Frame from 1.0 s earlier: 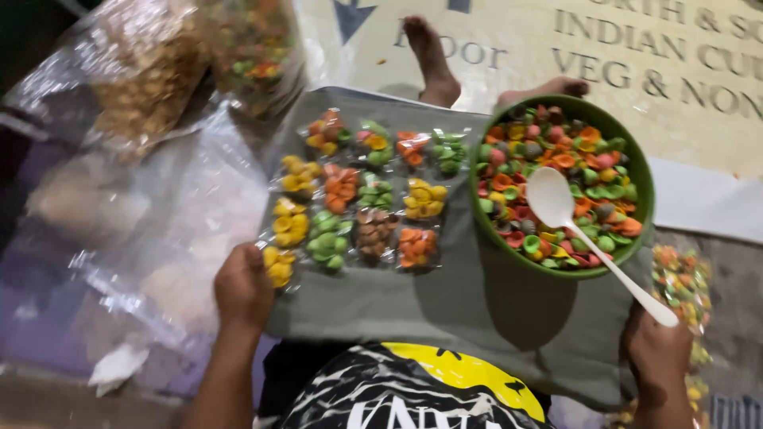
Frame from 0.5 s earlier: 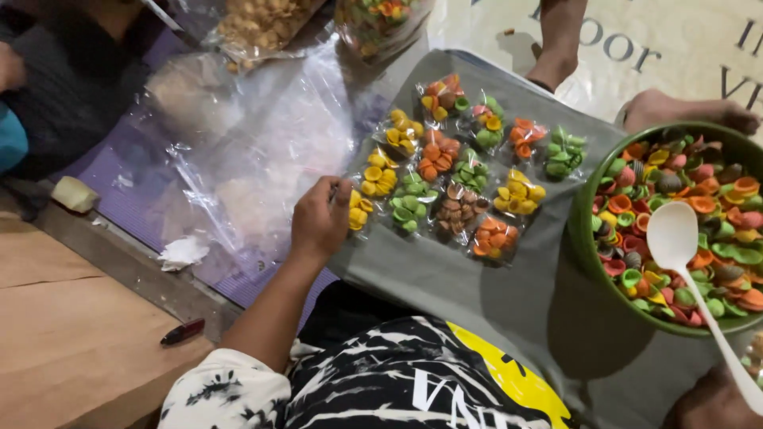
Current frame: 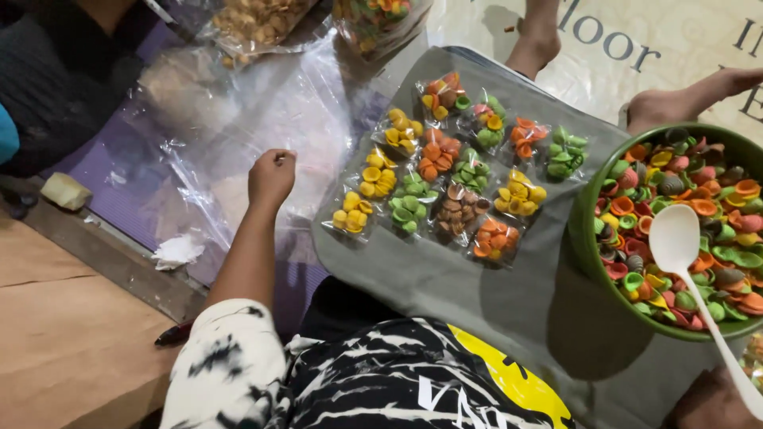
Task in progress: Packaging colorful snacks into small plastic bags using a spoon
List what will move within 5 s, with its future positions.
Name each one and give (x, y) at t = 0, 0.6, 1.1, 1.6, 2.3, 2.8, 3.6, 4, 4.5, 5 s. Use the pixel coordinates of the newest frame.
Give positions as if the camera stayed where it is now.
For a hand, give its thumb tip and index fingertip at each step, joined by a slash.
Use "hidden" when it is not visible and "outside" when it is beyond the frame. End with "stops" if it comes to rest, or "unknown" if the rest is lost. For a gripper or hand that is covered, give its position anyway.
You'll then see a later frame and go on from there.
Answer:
small clear plastic bag: hidden hidden (302, 119) (525, 303) (513, 308) (507, 323) (526, 303) (517, 300) (520, 311) (509, 309)
left hand: (294, 153)/(291, 156) (310, 158)/(306, 165) (305, 105)/(302, 107) (523, 289)/(524, 298) (515, 297)/(521, 306) (517, 312)/(513, 306) (499, 307)/(519, 294) (498, 306)/(496, 285) (498, 299)/(494, 297) (489, 306)/(500, 287)
right hand: (755, 339)/(735, 349) (739, 362)/(707, 391) (724, 361)/(701, 398) (556, 422)/(615, 388) (490, 337)/(530, 294) (513, 318)/(512, 318) (523, 312)/(529, 304) (534, 316)/(533, 302) (543, 322)/(546, 314) (535, 318)/(518, 309)

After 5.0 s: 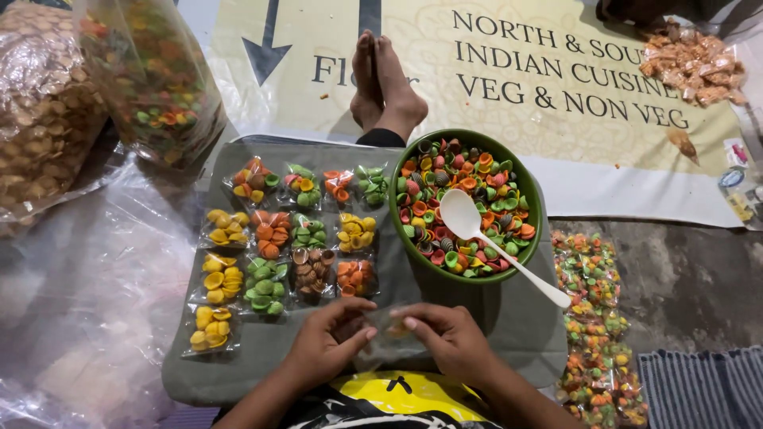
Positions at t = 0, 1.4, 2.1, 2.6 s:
small clear plastic bag: (387, 324) (384, 344) (383, 323) (377, 315)
white plastic spoon: (494, 247) (494, 247) (494, 247) (499, 219)
left hand: (373, 332)/(374, 310) (376, 356)/(381, 332) (383, 335)/(369, 322) (377, 337)/(371, 307)
right hand: (406, 321)/(393, 321) (400, 376)/(378, 336) (532, 296)/(554, 252) (549, 242)/(545, 230)

